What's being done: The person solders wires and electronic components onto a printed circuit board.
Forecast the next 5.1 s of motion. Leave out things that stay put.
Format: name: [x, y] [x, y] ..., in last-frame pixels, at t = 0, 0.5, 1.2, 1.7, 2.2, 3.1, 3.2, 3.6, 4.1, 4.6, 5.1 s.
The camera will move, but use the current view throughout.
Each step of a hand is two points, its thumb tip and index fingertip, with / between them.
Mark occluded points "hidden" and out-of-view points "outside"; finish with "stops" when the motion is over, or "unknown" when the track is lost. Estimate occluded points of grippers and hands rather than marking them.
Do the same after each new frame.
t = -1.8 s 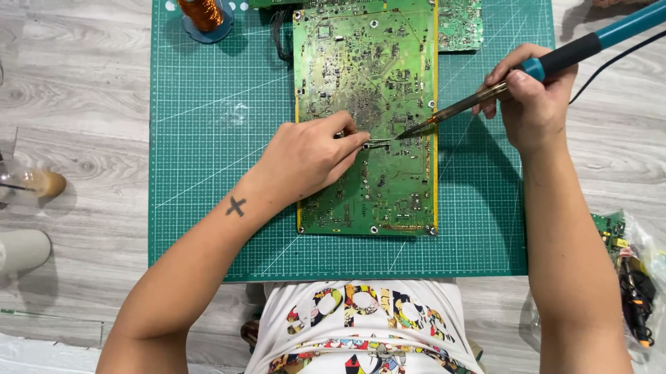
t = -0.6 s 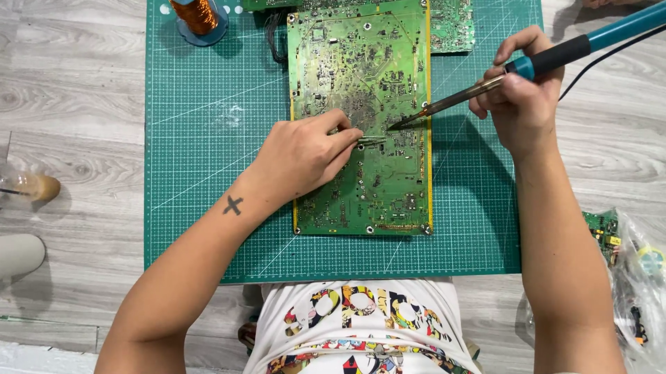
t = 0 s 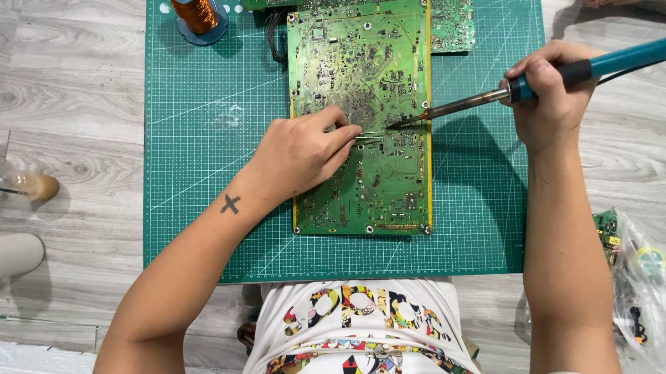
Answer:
right hand: [538, 66]/[527, 83] [537, 71]/[522, 87] [532, 75]/[515, 89] stops

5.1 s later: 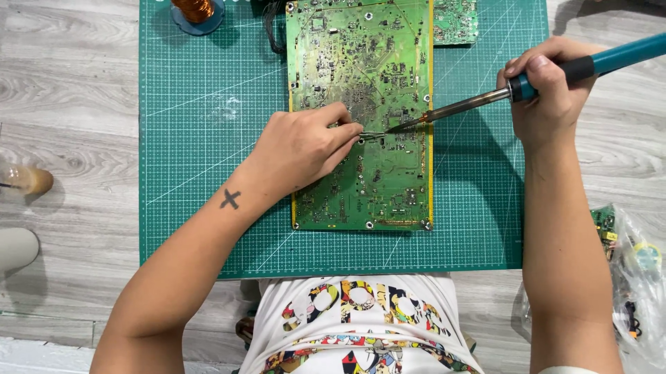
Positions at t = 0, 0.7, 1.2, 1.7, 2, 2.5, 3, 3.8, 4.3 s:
teal and black soldering iron: [518, 88] [521, 89] [505, 86] [513, 83] [508, 83] [506, 84] [470, 57] [467, 67] [471, 53]
metal tweezers: [361, 135] [363, 132] [363, 133] [360, 130] [359, 127] [357, 122] [341, 109] [328, 107] [315, 121]
left hand: [355, 141]/[356, 132] [354, 140]/[357, 128] [357, 141]/[357, 130] [354, 138]/[355, 128] [354, 137]/[356, 127] [350, 132]/[352, 121] [339, 116]/[338, 106] [329, 100]/[314, 98] [200, 58]/[196, 67]
right hand: [541, 61]/[522, 80] [544, 61]/[527, 78] [521, 61]/[509, 72] [526, 56]/[512, 67] [522, 56]/[510, 67] [521, 57]/[506, 67] [501, 31]/[482, 49] [487, 54]/[489, 104] [488, 45]/[490, 74]

